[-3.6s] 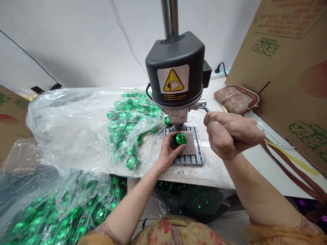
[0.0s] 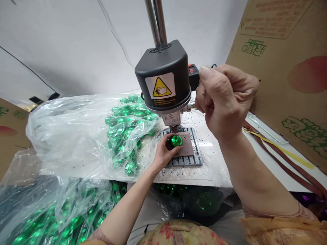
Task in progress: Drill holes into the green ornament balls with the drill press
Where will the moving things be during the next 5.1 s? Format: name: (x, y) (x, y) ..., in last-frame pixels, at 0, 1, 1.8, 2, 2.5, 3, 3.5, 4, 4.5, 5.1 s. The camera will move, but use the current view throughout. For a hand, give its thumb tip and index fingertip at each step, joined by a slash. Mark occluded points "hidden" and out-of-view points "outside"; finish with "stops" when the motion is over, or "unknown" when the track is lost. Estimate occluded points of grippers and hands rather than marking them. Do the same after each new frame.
drill press feed lever with red knob: (215, 92) (213, 114) (209, 127) (212, 106) (210, 102) (209, 103) (211, 103) (212, 103) (214, 104) (216, 103)
green ornament ball: (176, 142) (177, 140) (177, 141) (176, 142) (181, 197) hidden hidden hidden hidden hidden
green ornament ball: hidden hidden hidden hidden hidden (152, 130) (154, 132) (163, 139) (168, 141) (176, 141)
left hand: (181, 145)/(175, 135) (182, 145)/(177, 134) (183, 145)/(177, 134) (182, 145)/(175, 136) (191, 213)/(193, 199) (154, 135)/(154, 126) (154, 129)/(156, 125) (159, 133)/(163, 131) (172, 142)/(167, 133) (180, 145)/(176, 134)
right hand: (200, 66)/(213, 102) (202, 110)/(220, 131) (196, 128)/(217, 143) (200, 97)/(216, 125) (201, 81)/(214, 112) (200, 86)/(214, 116) (198, 90)/(216, 117) (201, 88)/(212, 116) (203, 89)/(216, 117) (203, 85)/(217, 114)

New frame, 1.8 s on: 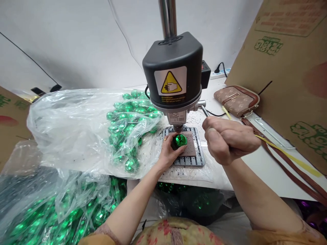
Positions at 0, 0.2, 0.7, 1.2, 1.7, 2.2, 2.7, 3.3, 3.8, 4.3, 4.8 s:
drill press feed lever with red knob: (219, 128) (226, 106) (224, 101) (224, 102) (227, 102) (227, 102) (230, 103) (232, 103) (227, 108) (222, 119) (219, 124)
green ornament ball: (180, 141) (179, 141) (186, 196) hidden hidden hidden hidden hidden hidden hidden hidden
green ornament ball: hidden hidden hidden (154, 127) (156, 129) (165, 138) (170, 140) (178, 140) stops
left hand: (185, 145)/(180, 133) (184, 144)/(177, 134) (191, 213)/(193, 200) (156, 132)/(156, 124) (156, 126)/(158, 122) (162, 132)/(165, 129) (174, 141)/(169, 131) (182, 145)/(178, 133) (185, 146)/(179, 134) stops
right hand: (204, 129)/(225, 146) (214, 95)/(227, 127) (216, 77)/(228, 112) (215, 83)/(228, 117) (215, 86)/(230, 118) (217, 84)/(224, 117) (219, 86)/(228, 118) (220, 81)/(230, 115) (214, 91)/(227, 123) (211, 115)/(229, 136) (204, 126)/(226, 143)

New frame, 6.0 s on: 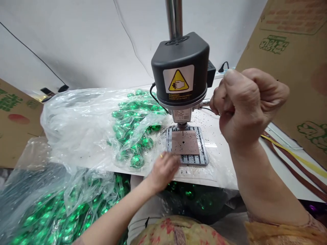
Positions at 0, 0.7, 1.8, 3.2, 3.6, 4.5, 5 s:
drill press feed lever with red knob: (232, 97) (235, 97) (237, 92) (226, 121) (225, 123) (233, 97) (232, 100)
green ornament ball: (156, 128) (166, 130) (185, 139) (185, 139) (185, 139) hidden hidden
left hand: (177, 163)/(179, 155) (166, 130)/(167, 123) (187, 145)/(182, 132) (189, 145)/(183, 133) (189, 145)/(183, 133) (194, 210)/(190, 189) (128, 148)/(112, 147)
right hand: (221, 74)/(235, 110) (226, 79)/(232, 112) (224, 70)/(235, 107) (211, 121)/(232, 138) (209, 127)/(230, 141) (227, 71)/(234, 109) (226, 78)/(231, 112)

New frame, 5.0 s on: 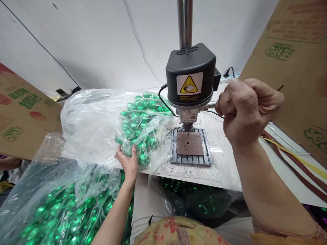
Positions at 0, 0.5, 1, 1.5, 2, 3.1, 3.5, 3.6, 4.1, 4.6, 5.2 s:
drill press feed lever with red knob: (235, 101) (235, 101) (236, 103) (237, 103) (239, 102) (232, 113) (229, 120) (229, 121) (225, 125) (236, 96) (234, 99)
green ornament ball: hidden (167, 132) (168, 133) (181, 135) (188, 135) (190, 137) (190, 137) (189, 137) (189, 138) (193, 166) hidden
left hand: (135, 146)/(120, 144) (140, 138)/(136, 132) (170, 136)/(171, 130) (177, 135)/(175, 130) (186, 140)/(182, 130) (192, 145)/(187, 134) (192, 145)/(187, 134) (192, 145)/(187, 134) (192, 146)/(187, 134) (199, 174)/(193, 160) (169, 132)/(171, 127)
right hand: (229, 82)/(234, 112) (229, 83)/(234, 115) (228, 85)/(232, 116) (230, 86)/(232, 116) (232, 84)/(232, 116) (222, 106)/(236, 127) (218, 118)/(235, 135) (217, 120)/(237, 137) (214, 128)/(232, 142) (228, 72)/(239, 105) (228, 80)/(233, 112)

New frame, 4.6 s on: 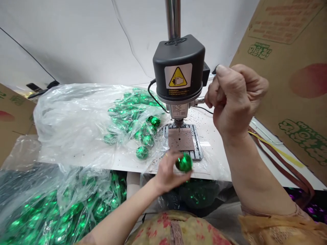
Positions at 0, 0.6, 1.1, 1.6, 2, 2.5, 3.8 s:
drill press feed lever with red knob: (224, 90) (222, 94) (224, 93) (226, 93) (226, 92) (223, 102) (223, 95)
green ornament ball: (154, 122) (152, 121) (161, 122) (175, 131) (180, 134) stops
left hand: (190, 169)/(185, 156) (160, 130)/(162, 125) (159, 119)/(162, 116) (176, 134)/(174, 126) (182, 140)/(177, 129) (183, 142)/(178, 130) (182, 142)/(176, 133)
right hand: (217, 65)/(226, 99) (216, 74)/(221, 106) (218, 75)/(220, 105) (219, 74)/(223, 105) (221, 74)/(223, 104) (216, 87)/(223, 115) (215, 79)/(221, 110)

